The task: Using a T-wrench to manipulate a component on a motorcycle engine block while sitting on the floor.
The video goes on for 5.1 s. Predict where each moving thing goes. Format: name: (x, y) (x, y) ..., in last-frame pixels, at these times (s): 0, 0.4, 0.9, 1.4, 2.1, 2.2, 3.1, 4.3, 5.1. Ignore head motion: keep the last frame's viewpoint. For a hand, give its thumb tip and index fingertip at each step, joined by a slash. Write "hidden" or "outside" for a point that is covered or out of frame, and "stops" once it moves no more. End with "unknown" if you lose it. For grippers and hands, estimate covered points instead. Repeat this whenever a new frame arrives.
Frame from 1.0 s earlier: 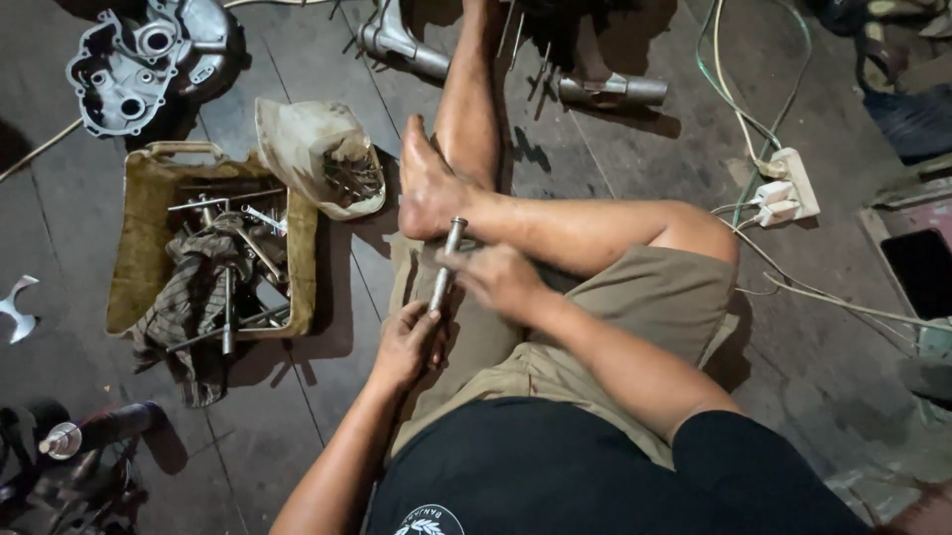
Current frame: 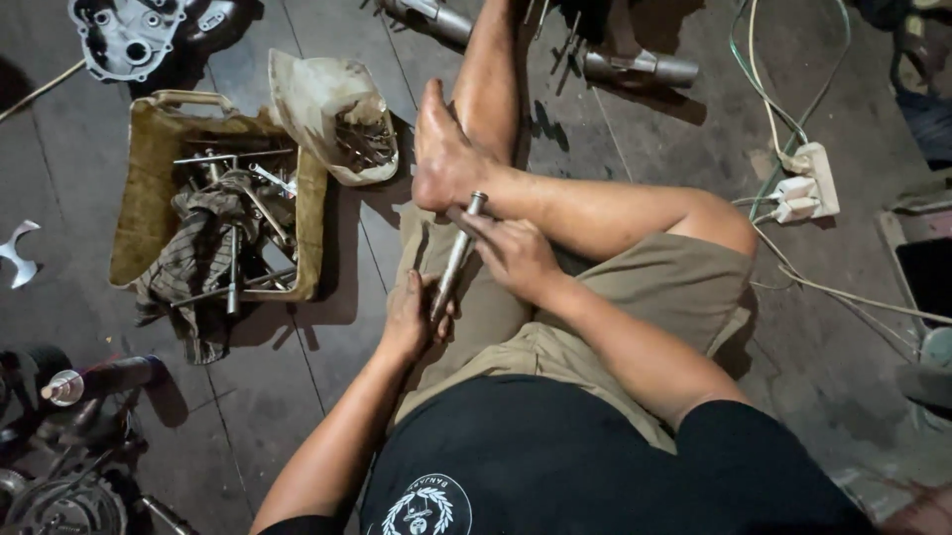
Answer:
right hand: (472, 253)/(459, 229) (468, 280)/(464, 267) (468, 264)/(469, 252) (462, 290)/(445, 271) (463, 280)/(451, 263) (469, 264)/(455, 241) (482, 258)/(465, 232) (467, 283)/(454, 268) (472, 254)/(456, 237)

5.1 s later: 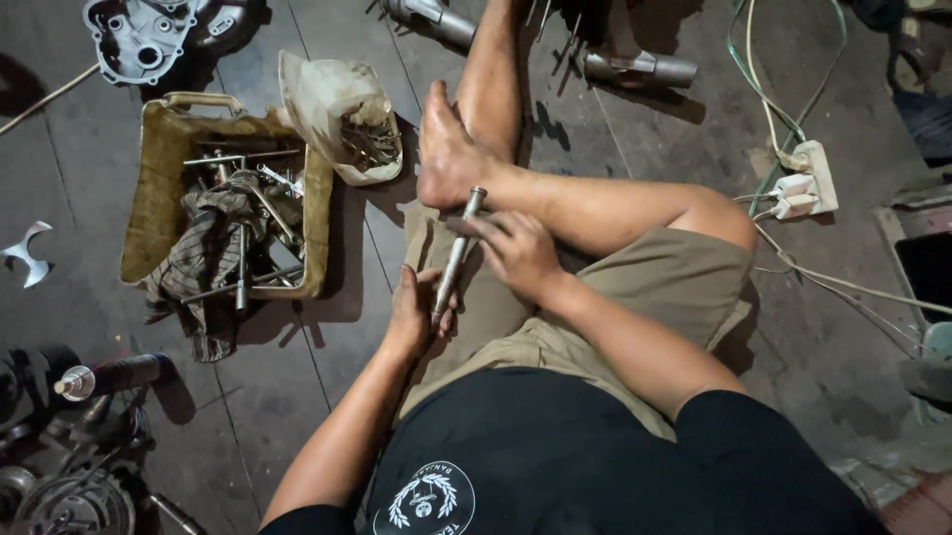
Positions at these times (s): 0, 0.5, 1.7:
right hand: (475, 252)/(460, 235) (464, 285)/(444, 267) (469, 270)/(453, 253)

